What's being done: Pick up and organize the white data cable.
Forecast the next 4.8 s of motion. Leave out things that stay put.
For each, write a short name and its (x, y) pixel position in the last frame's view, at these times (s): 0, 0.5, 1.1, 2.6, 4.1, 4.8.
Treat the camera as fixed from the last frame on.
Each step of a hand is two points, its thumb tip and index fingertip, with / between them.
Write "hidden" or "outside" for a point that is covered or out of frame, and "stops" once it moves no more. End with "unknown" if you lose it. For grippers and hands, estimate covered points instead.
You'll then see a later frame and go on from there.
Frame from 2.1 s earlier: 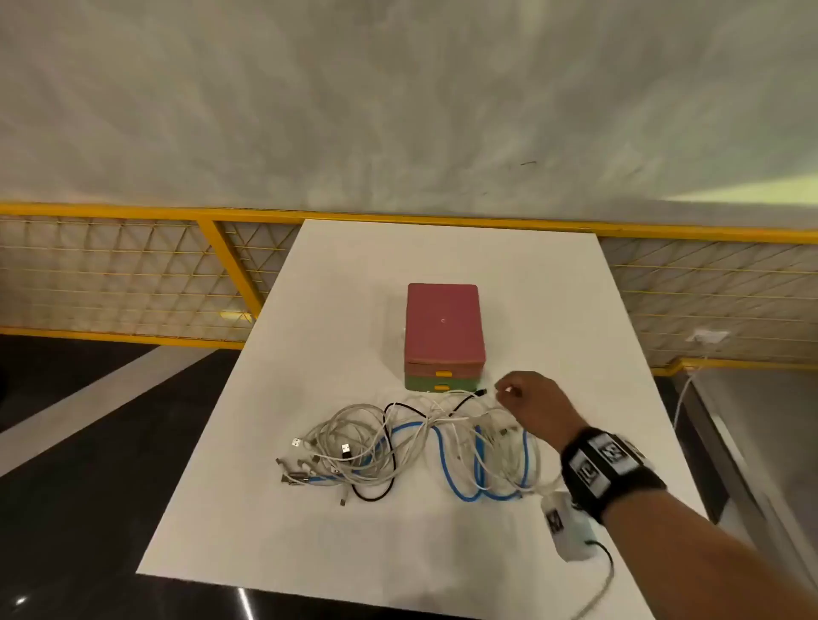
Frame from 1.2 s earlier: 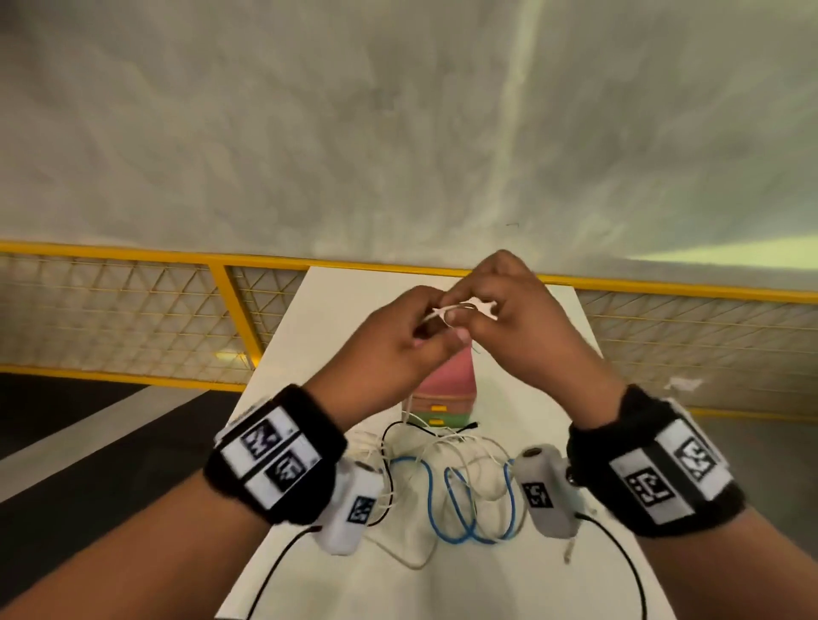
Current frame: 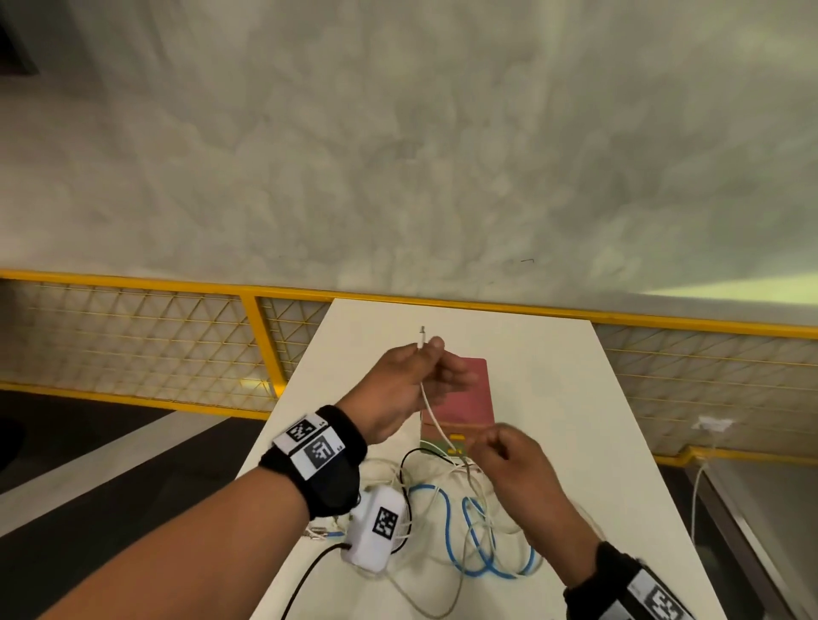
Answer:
white data cable: (438, 428) (445, 466) (461, 405) (311, 441) (339, 449) (405, 431)
left hand: (438, 337)/(462, 367) (367, 524)/(348, 567) (469, 452)/(439, 459) (322, 353)/(323, 320) (358, 331)/(385, 339) (414, 280)/(449, 298)
right hand: (466, 444)/(473, 459) (504, 366)/(499, 367) (467, 357)/(438, 370) (447, 563)/(429, 570) (423, 343)/(416, 318) (451, 347)/(443, 376)

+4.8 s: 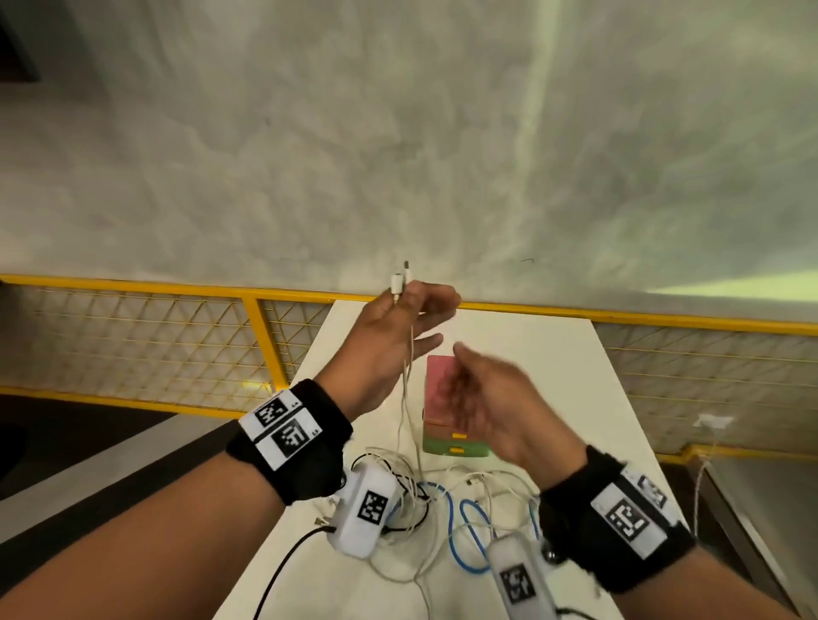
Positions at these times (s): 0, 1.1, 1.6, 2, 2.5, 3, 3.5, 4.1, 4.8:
white data cable: (409, 428) hidden outside outside outside outside (290, 618) (377, 551) (340, 565)
white data cable: (403, 415) (443, 386) (451, 470) (438, 456) (440, 480) (433, 477) (440, 494) (442, 436) outside
black data cable: (419, 505) (419, 505) (396, 434) (424, 498) (414, 394) (393, 385) (473, 384) (462, 416) (439, 488)
left hand: (416, 281)/(450, 298) (453, 397)/(455, 399) (374, 573)/(355, 562) (450, 407)/(449, 411) (397, 592)/(368, 589) (447, 440)/(436, 449) outside/(346, 614) (459, 457)/(437, 461) (389, 430)/(340, 423)
right hand: (452, 346)/(445, 375) (467, 364)/(427, 366) (465, 401)/(452, 399) (437, 383)/(421, 376) (471, 391)/(450, 392) (431, 410)/(416, 408) (491, 404)/(476, 405) (448, 399)/(432, 406) outside

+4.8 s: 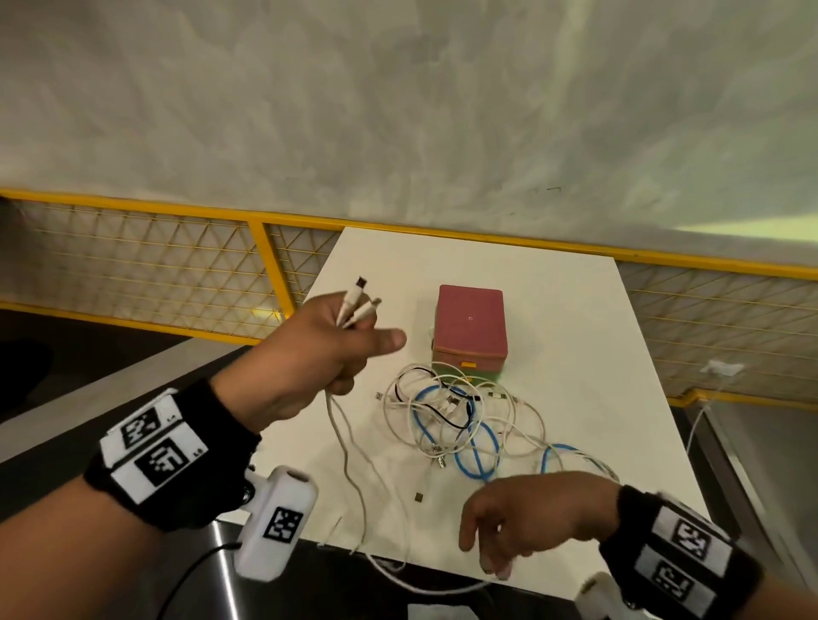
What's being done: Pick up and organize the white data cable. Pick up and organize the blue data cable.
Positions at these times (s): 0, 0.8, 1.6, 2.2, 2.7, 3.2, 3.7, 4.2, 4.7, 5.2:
white data cable: (348, 470) (378, 438) (414, 412) (347, 403) (358, 444) (367, 473) (289, 486) (353, 441) (395, 433) (403, 433)
white data cable: (415, 588) (394, 449) hidden hidden hidden hidden hidden hidden hidden hidden
white data cable: (441, 441) (464, 417) (423, 349) (405, 330) (407, 269) (482, 359) (502, 385) (407, 409) (458, 450) (435, 441)
blue data cable: (470, 441) (470, 441) (470, 441) (470, 441) (470, 441) (470, 441) (470, 441) (470, 441) (470, 441) (501, 451)
left hand: (401, 345)/(349, 334) (393, 269)/(439, 292) (448, 246)/(480, 255) (294, 165)/(318, 244) (500, 337)/(500, 345) (448, 352)/(444, 355) (356, 425)/(378, 410) (410, 202)/(441, 259) (440, 237)/(483, 286) (456, 252)/(481, 291)
right hand: (490, 556)/(467, 555) (428, 475)/(428, 471) (471, 304)/(478, 286) (496, 350)/(500, 353) (476, 339)/(472, 353) (515, 365)/(522, 375) (516, 360)/(504, 367) (496, 531)/(458, 550) (528, 477)/(510, 475) (513, 381)/(504, 378)

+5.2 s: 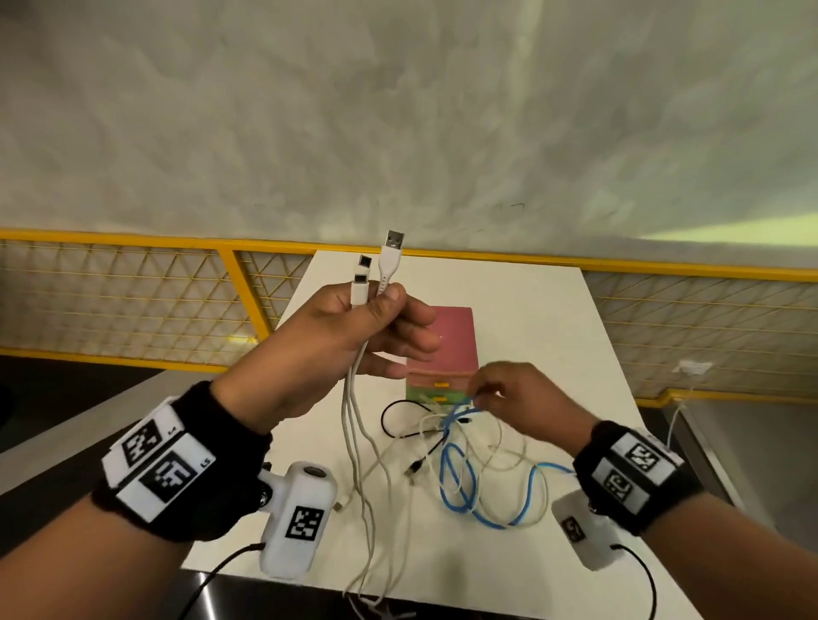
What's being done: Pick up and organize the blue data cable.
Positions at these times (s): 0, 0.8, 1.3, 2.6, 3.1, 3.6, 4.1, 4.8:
white data cable: (355, 473) (428, 421) (422, 411) hidden (390, 502) (337, 509) (329, 480) (330, 447)
white data cable: hidden hidden hidden hidden hidden (404, 478) (404, 478) (460, 441)
blue data cable: (463, 479) hidden (468, 389) (429, 482) (411, 536) (371, 610) (337, 514) (353, 444)
left hand: (400, 287)/(429, 322) (442, 277)/(471, 298) (428, 273)/(449, 305) (347, 567)/(340, 554) (461, 398)/(456, 388) (367, 349)/(365, 356) (341, 248)/(385, 296) (350, 241)/(394, 270)
right hand: (480, 402)/(471, 399) (461, 342)/(462, 332) (457, 366)/(420, 409) (494, 353)/(483, 350) (462, 336)/(439, 350) (471, 460)/(467, 453) (438, 482)/(417, 480) (421, 518)/(413, 506)

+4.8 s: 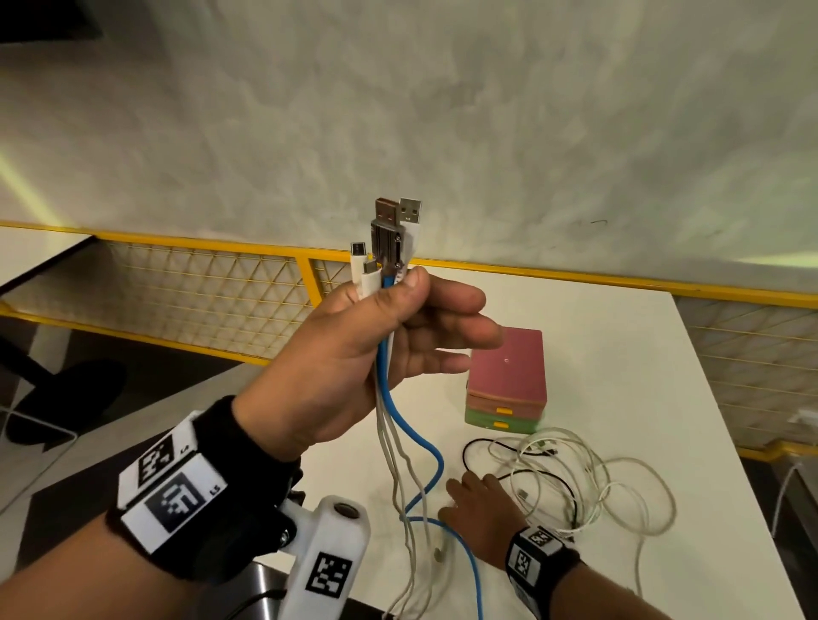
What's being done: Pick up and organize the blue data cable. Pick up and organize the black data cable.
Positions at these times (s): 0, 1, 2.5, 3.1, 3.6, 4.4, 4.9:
white data cable: (524, 479) (518, 490) (512, 521) (537, 488) (571, 471) outside outside
blue data cable: (422, 499) (509, 454) (466, 566) (467, 567) (478, 588) (461, 546) (456, 535)
black data cable: (505, 454) (505, 454) (505, 454) (505, 454) (505, 454) (505, 454) (493, 513)
left hand: (427, 272)/(471, 302) (511, 316)/(542, 312) (527, 461)/(524, 456) (501, 443)/(496, 445) (500, 555)/(500, 534) (472, 358)/(497, 386) (468, 352)/(493, 362)
right hand: (474, 551)/(466, 536) (517, 328)/(507, 331) (528, 392)/(499, 402) (555, 395)/(541, 396) (547, 419)/(535, 422) (540, 563)/(524, 549) (514, 462)/(515, 466)

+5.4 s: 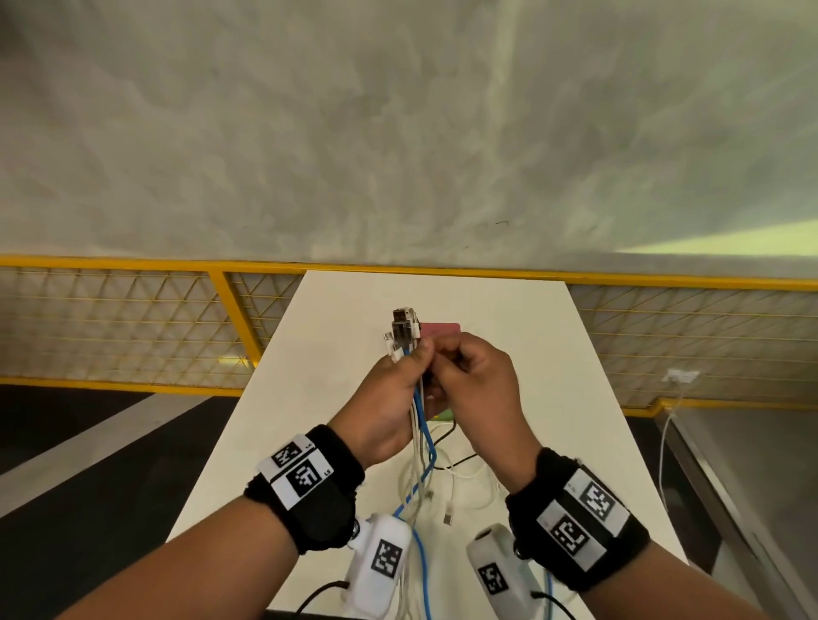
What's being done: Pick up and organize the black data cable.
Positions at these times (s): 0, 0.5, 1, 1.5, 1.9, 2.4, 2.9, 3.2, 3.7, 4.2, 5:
white data cable: hidden hidden hidden (389, 547) (430, 579) (425, 553) hidden hidden hidden hidden hidden
white data cable: (463, 486) (463, 486) (463, 486) (463, 486) (463, 486) (488, 440) (441, 387) (464, 399) (436, 417) (430, 394) (391, 529)
blue data cable: (419, 486) (394, 485) (402, 531) (378, 522) (386, 517) (369, 512) (391, 465) (420, 457) (408, 460) (379, 517) (379, 543)
black data cable: (447, 447) (425, 400) (429, 483) (380, 517) (422, 512) (409, 455) (415, 448) (451, 470) (428, 469) (461, 449) (368, 575)
left hand: (426, 344)/(457, 348) (407, 329)/(440, 335) (380, 491)/(368, 533) (364, 340)/(388, 371) (374, 357)/(399, 385) (372, 356)/(398, 381) (397, 297)/(425, 294) (429, 300)/(452, 313) (390, 302)/(419, 319) (366, 357)/(387, 388) (423, 390)/(425, 381)
right hand: (434, 355)/(420, 350) (435, 403)/(416, 441) (472, 367)/(462, 366) outside/(427, 596) (481, 477)/(465, 477) (446, 511)/(448, 506) (448, 295)/(446, 303) (435, 306)/(444, 302) (460, 367)/(445, 385) (418, 369)/(417, 377) (405, 376)/(372, 378)

